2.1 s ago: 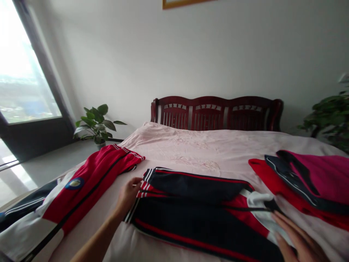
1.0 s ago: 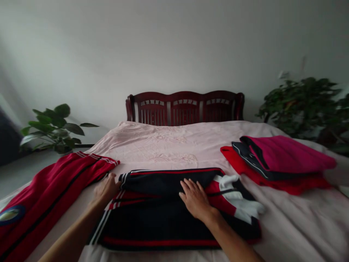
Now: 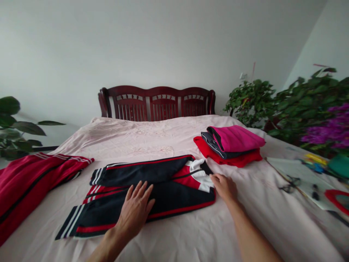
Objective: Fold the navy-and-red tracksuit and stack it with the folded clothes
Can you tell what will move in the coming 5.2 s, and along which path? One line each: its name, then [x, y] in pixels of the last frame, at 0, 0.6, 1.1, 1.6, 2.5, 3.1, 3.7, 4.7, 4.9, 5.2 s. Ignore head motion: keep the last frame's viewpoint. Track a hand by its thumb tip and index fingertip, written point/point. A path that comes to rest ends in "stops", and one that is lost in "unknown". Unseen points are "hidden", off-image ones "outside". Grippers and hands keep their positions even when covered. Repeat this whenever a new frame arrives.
navy-and-red tracksuit jacket: [147, 193] [147, 193] [147, 193] [149, 190] [148, 190] [148, 190] [148, 190] [154, 189] [152, 188] [145, 189]
left hand: [151, 198]/[152, 185] [153, 206]/[157, 191] [153, 206]/[157, 191] [153, 206]/[158, 191] [155, 207]/[158, 190] [159, 208]/[159, 190] [127, 210]/[131, 193] [102, 173]/[98, 173] [100, 171]/[96, 176] [113, 166]/[114, 161]
right hand: [212, 176]/[212, 177] [213, 176]/[208, 172] [212, 164]/[209, 168] [201, 159]/[201, 158] unknown

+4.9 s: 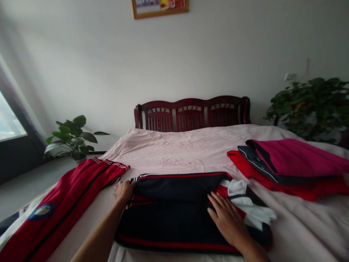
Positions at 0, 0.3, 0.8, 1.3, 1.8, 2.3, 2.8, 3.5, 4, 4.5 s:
navy-and-red tracksuit jacket: [188, 210] [185, 211] [185, 211] [185, 211] [185, 211] [185, 211] [185, 211] [182, 215] [180, 212] [176, 211]
left hand: [135, 180]/[131, 184] [146, 177]/[147, 172] [160, 188]/[159, 177] [160, 188]/[159, 178] [160, 188]/[159, 177] [159, 188]/[158, 177] [159, 187]/[158, 177] [210, 235]/[217, 236] [208, 219]/[209, 226] [205, 230]/[216, 217]
right hand: [209, 208]/[207, 195] [210, 209]/[204, 193] [205, 201]/[199, 195] [213, 176]/[217, 172] unknown

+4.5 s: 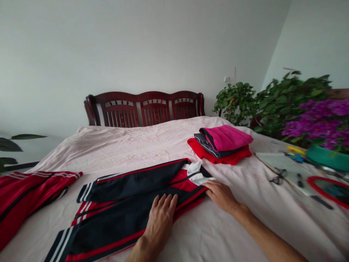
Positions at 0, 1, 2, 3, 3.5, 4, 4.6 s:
navy-and-red tracksuit jacket: [139, 204] [147, 201] [153, 197] [154, 198] stops
left hand: [168, 210]/[177, 196] [168, 213]/[167, 197] [130, 229]/[135, 205] [74, 215]/[74, 219] [85, 191]/[82, 198] unknown
right hand: [210, 188]/[200, 183] [213, 198]/[204, 198] [159, 187]/[160, 176] stops

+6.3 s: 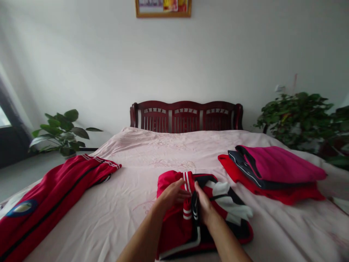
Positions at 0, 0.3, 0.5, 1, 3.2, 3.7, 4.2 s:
left hand: [185, 177]/[189, 185] [189, 226]/[190, 206] [195, 243]/[193, 210] outside/[198, 219] [207, 219]/[204, 203] [222, 240]/[218, 210] outside/[231, 228]

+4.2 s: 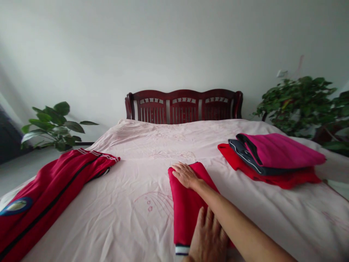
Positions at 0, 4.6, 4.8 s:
left hand: [240, 257]/[232, 215] [182, 208]/[188, 201] [180, 223]/[186, 212]
right hand: [174, 172]/[172, 166] [198, 183]/[195, 175] [194, 192]/[191, 184]

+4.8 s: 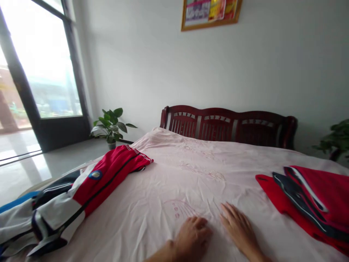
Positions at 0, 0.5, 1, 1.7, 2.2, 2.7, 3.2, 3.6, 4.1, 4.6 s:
red-and-white tracksuit jacket with blue badge: [97, 183] [94, 185] [101, 177] [160, 210] [161, 215] [172, 181] [195, 205] [193, 198] [187, 219] [187, 210]
left hand: [206, 242]/[214, 235] [99, 189]/[100, 177] [124, 161]/[125, 163] [153, 225]/[162, 211] [132, 242]/[146, 216] [147, 203]/[152, 191] [173, 196]/[169, 177] [164, 172]/[165, 171] [136, 180]/[139, 182] unknown
right hand: [223, 218]/[219, 207] [224, 214]/[220, 206] [225, 213]/[221, 206] [241, 208]/[236, 206] [207, 239]/[204, 212] [226, 163]/[218, 161] [281, 224]/[258, 212] [269, 209]/[250, 191] [239, 206]/[232, 202] [219, 177]/[215, 174]

